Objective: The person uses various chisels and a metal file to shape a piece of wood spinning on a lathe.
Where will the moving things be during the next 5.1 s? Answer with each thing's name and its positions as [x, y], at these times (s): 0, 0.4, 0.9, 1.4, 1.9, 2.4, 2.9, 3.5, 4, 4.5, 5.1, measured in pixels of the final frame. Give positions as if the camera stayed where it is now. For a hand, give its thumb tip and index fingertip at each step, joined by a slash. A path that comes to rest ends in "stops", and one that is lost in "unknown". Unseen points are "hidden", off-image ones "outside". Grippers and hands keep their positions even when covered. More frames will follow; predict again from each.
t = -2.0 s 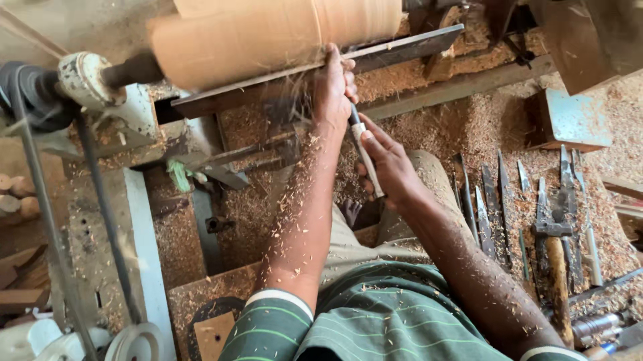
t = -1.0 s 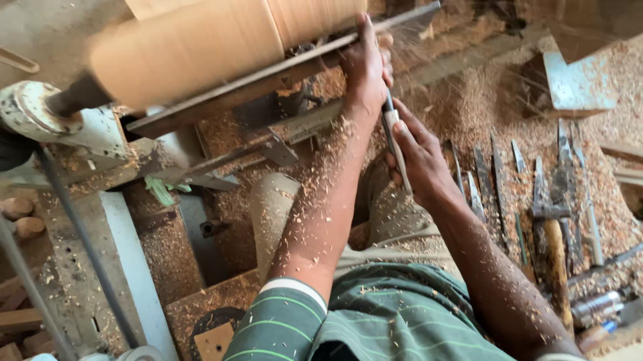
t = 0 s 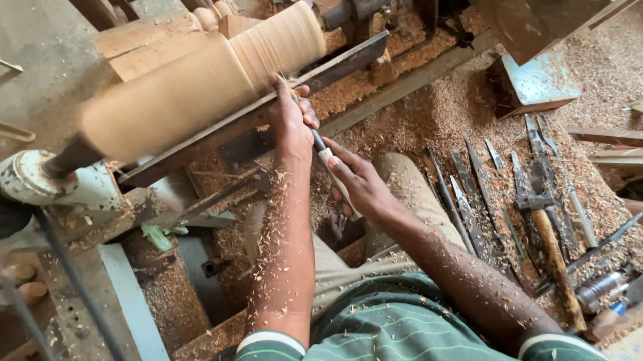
gouge chisel with pale metal handle: [325, 153] [341, 140] [353, 136] [359, 129] [344, 135] [338, 133] [324, 137] [299, 149] [285, 159] [273, 173] [279, 165]
left hand: [275, 73]/[305, 92] [296, 60]/[326, 79] [305, 57]/[326, 84] [306, 57]/[333, 73] [288, 59]/[321, 74] [291, 57]/[322, 74] [276, 61]/[304, 78] [259, 76]/[284, 90] [251, 84]/[270, 93] [240, 94]/[265, 108] [243, 81]/[268, 98]
right hand: [331, 162]/[325, 139] [348, 148]/[340, 128] [363, 142]/[353, 124] [365, 134]/[353, 116] [350, 139]/[340, 119] [348, 137]/[337, 118] [335, 140]/[323, 122] [309, 152]/[299, 134] [295, 162]/[285, 144] [281, 178]/[274, 156] [288, 176]/[283, 154]

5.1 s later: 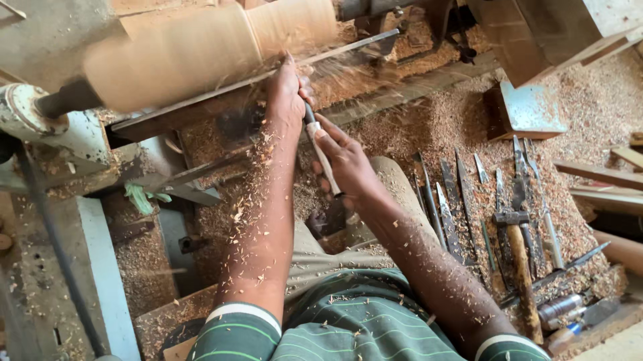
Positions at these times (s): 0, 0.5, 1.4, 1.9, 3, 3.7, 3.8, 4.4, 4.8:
gouge chisel with pale metal handle: [312, 127] [418, 135] [511, 243] [504, 251] stops
wide flat metal file with pointed tip: [522, 191] [522, 191] [522, 191] [522, 191] [522, 191] [508, 199] [524, 208] [452, 164] [323, 159]
narrow flat steel chisel: [501, 209] [501, 209] [516, 208] [527, 208] [474, 235] [480, 245] stops
left hand: [284, 48]/[304, 69] [304, 28]/[307, 59] [400, 134]/[377, 136] [385, 199]/[374, 186] [403, 225]/[396, 213] [394, 222]/[385, 209] [390, 222]/[380, 209] [455, 128]/[453, 124] [282, 96]/[302, 102]
right hand: [323, 136]/[318, 117] [403, 177]/[401, 159] [488, 185]/[487, 187] [541, 172]/[537, 173] [464, 185]/[465, 192] [513, 168]/[519, 168] [530, 156]/[538, 158] [463, 125]/[472, 105] [362, 206]/[355, 172]

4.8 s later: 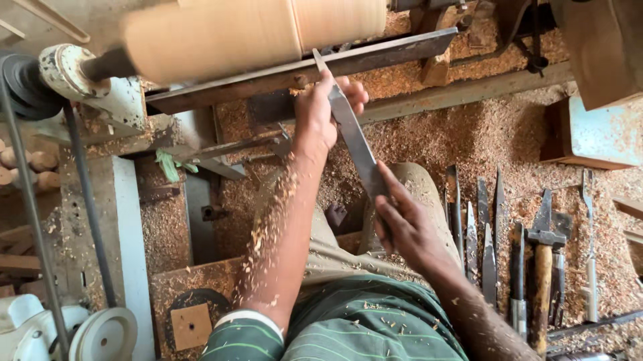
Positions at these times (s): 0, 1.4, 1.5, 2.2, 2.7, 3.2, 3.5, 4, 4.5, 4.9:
wide flat metal file with pointed tip: [357, 143] [358, 134] [357, 137] [366, 138] [392, 128] [375, 134] [364, 132] [393, 113] [393, 113] [416, 108]
left hand: [327, 70]/[347, 81] [327, 41]/[348, 53] [330, 42]/[345, 50] [326, 40]/[342, 50] [321, 43]/[344, 54] [318, 33]/[342, 46] [319, 33]/[334, 41] [319, 44]/[352, 51] [324, 45]/[360, 64] [320, 47]/[359, 55]
right hand: [382, 204]/[385, 167] [385, 184]/[389, 152] [379, 186]/[385, 153] [384, 187]/[389, 151] [418, 166]/[412, 139] [387, 188]/[391, 151] [378, 188]/[383, 151] [429, 160]/[418, 137] [413, 177]/[411, 143] [433, 157]/[425, 125]

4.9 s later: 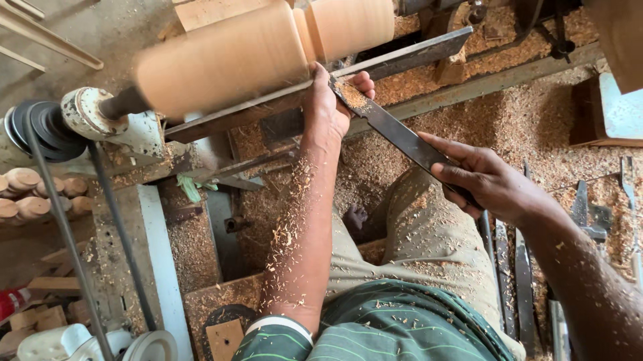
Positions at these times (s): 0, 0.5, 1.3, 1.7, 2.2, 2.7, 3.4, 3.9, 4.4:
wide flat metal file with pointed tip: [404, 138] [356, 158] [358, 158] [364, 157] [391, 154] [411, 151] [434, 143] [409, 147] [437, 139]
left hand: [310, 64]/[350, 67] [330, 52]/[358, 74] [332, 61]/[341, 65] [330, 63]/[342, 67] [346, 60]/[382, 78] [375, 40]/[401, 65] [365, 48]/[393, 64] [375, 39]/[396, 60] [360, 49]/[386, 64]
right hand: [431, 170]/[422, 136] [359, 208]/[372, 163] [353, 199]/[359, 154] [365, 195]/[366, 155] [411, 197]/[412, 159] [417, 191]/[428, 152] [456, 176]/[450, 137] [418, 186]/[428, 146] [462, 163]/[455, 130]

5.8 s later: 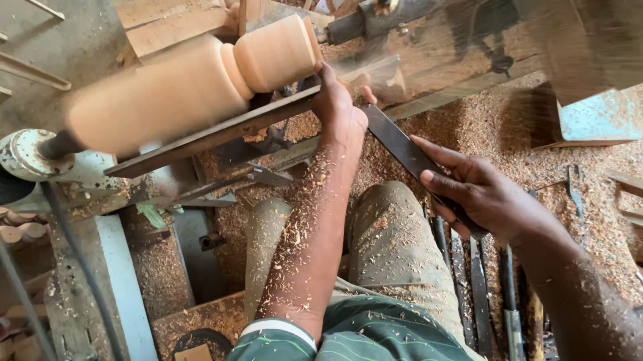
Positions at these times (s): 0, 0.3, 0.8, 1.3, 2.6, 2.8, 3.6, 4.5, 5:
wide flat metal file with pointed tip: [402, 148] [391, 152] [383, 155] [398, 153] [389, 151] [409, 142] [406, 138] [378, 153] [361, 160]
left hand: [316, 61]/[339, 71] [318, 58]/[342, 69] [325, 56]/[341, 67] [319, 62]/[343, 72] [315, 59]/[337, 69] [306, 65]/[335, 70] [309, 65]/[340, 71] [313, 72]/[345, 86] [304, 62]/[331, 77]
right hand: [419, 174]/[410, 138] [411, 189]/[407, 151] [403, 201]/[403, 160] [417, 185]/[409, 147] [418, 192]/[409, 158] [443, 170]/[425, 143] [447, 165]/[428, 138] [416, 202]/[405, 160] [375, 207]/[378, 166]

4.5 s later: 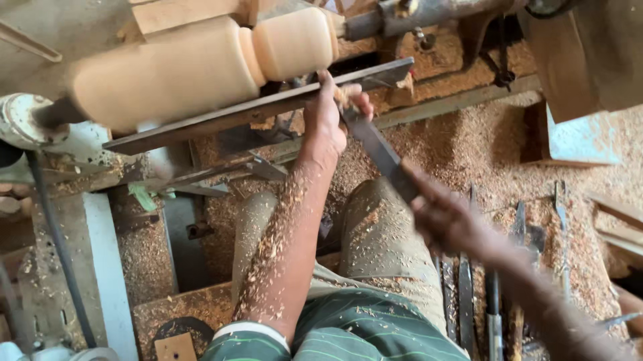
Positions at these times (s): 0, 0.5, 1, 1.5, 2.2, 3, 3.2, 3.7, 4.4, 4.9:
wide flat metal file with pointed tip: [381, 153] [364, 159] [362, 161] [368, 151] [342, 162] [383, 153] [382, 158] [374, 167] [385, 156] [368, 161]
left hand: [321, 68]/[352, 84] [313, 57]/[338, 75] [321, 57]/[342, 70] [314, 59]/[332, 69] [329, 55]/[344, 66] [318, 73]/[337, 82] [320, 65]/[342, 75] [325, 65]/[354, 84] [331, 56]/[364, 75] [319, 67]/[351, 84]
right hand: [416, 203]/[407, 162] [376, 205]/[381, 166] [372, 206]/[379, 168] [382, 194]/[387, 157] [336, 212]/[357, 166] [401, 193]/[399, 157] [395, 199]/[399, 159] [385, 215]/[394, 173] [403, 199]/[404, 161] [393, 214]/[387, 169]

